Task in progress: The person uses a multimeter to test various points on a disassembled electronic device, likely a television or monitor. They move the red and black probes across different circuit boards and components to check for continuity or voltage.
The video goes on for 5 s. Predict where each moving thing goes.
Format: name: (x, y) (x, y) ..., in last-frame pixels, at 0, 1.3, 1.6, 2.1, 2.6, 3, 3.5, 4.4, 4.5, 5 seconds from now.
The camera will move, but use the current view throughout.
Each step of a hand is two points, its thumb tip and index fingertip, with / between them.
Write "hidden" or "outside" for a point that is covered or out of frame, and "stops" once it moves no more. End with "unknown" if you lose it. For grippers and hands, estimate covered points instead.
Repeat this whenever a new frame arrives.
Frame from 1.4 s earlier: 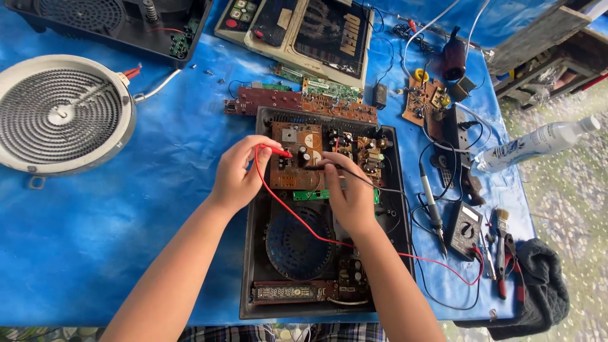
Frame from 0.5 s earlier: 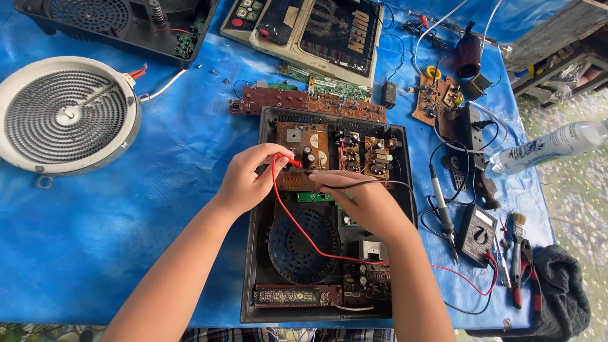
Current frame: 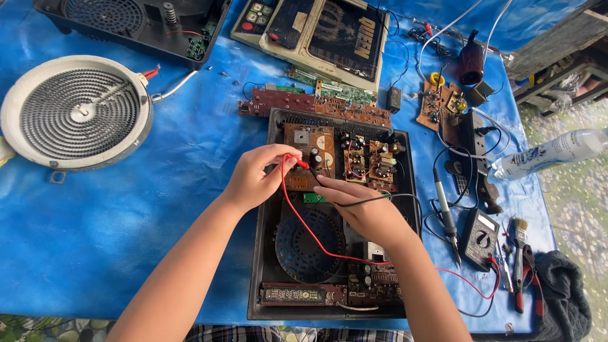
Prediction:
red multimeter probe: (300, 162) (279, 155) (282, 153) (282, 152) (282, 152) (284, 153) (284, 154) (287, 164) stops
black multimeter probe: (321, 184) (324, 181) (316, 145) (310, 150) (305, 153) (303, 155) (304, 155) (308, 168) stops
left hand: (294, 157)/(300, 153) (273, 144)/(280, 146) (276, 142)/(283, 140) (275, 142)/(282, 139) (279, 144)/(284, 139) (280, 144)/(286, 137) (282, 144)/(287, 139) (284, 147)/(288, 147) stops
right hand: (336, 199)/(315, 190) (334, 188)/(323, 174) (335, 136)/(325, 128) (320, 148)/(309, 138) (308, 154)/(299, 145) (309, 157)/(303, 144) (310, 157)/(304, 145) (317, 159)/(311, 151) stops

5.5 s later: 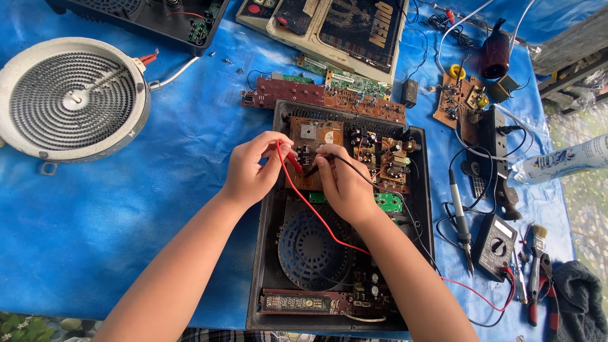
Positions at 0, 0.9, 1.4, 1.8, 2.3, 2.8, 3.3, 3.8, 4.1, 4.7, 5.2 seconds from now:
red multimeter probe: (293, 161) (291, 166) (292, 168) (293, 169) (294, 168) (294, 166) (303, 168) (303, 168) (304, 169) (304, 168) (304, 180)
black multimeter probe: (313, 169) (313, 173) (312, 174) (312, 174) (313, 173) (326, 168) (324, 170) stops
left hand: (289, 143)/(293, 145) (288, 145)/(296, 148) (291, 148)/(299, 149) (292, 150)/(300, 150) (293, 148)/(300, 149) (292, 147)/(298, 149) (301, 154)/(303, 159) (303, 154)/(306, 158) (304, 155)/(307, 159) (301, 154)/(304, 159) (311, 166)/(312, 171)
right hand: (323, 159)/(321, 153) (323, 163)/(317, 157) (322, 162)/(318, 157) (322, 162)/(318, 155) (323, 161)/(319, 155) (335, 154)/(331, 146) (330, 154)/(326, 150) (328, 155)/(325, 148) (328, 155)/(324, 149) (333, 154)/(328, 149) (314, 165)/(313, 160)

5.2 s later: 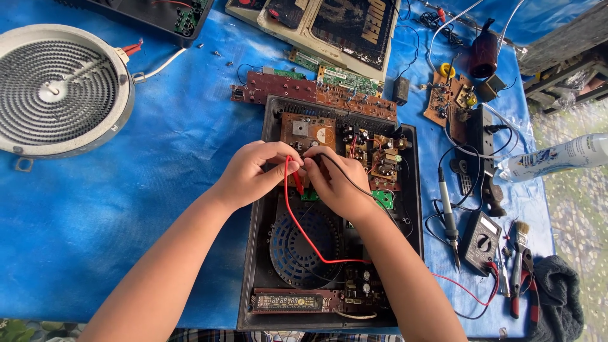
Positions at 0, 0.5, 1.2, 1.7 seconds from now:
red multimeter probe: (296, 179) (298, 176) (318, 187) (326, 192)
black multimeter probe: (315, 171) (325, 176) (366, 195) (353, 194)
left hand: (304, 164)/(305, 169) (304, 162)/(307, 165) (316, 185)/(318, 184) (316, 207)/(319, 194)
right hand: (307, 163)/(305, 158) (325, 156)/(322, 149) (368, 197)/(356, 193) (377, 202)/(365, 196)

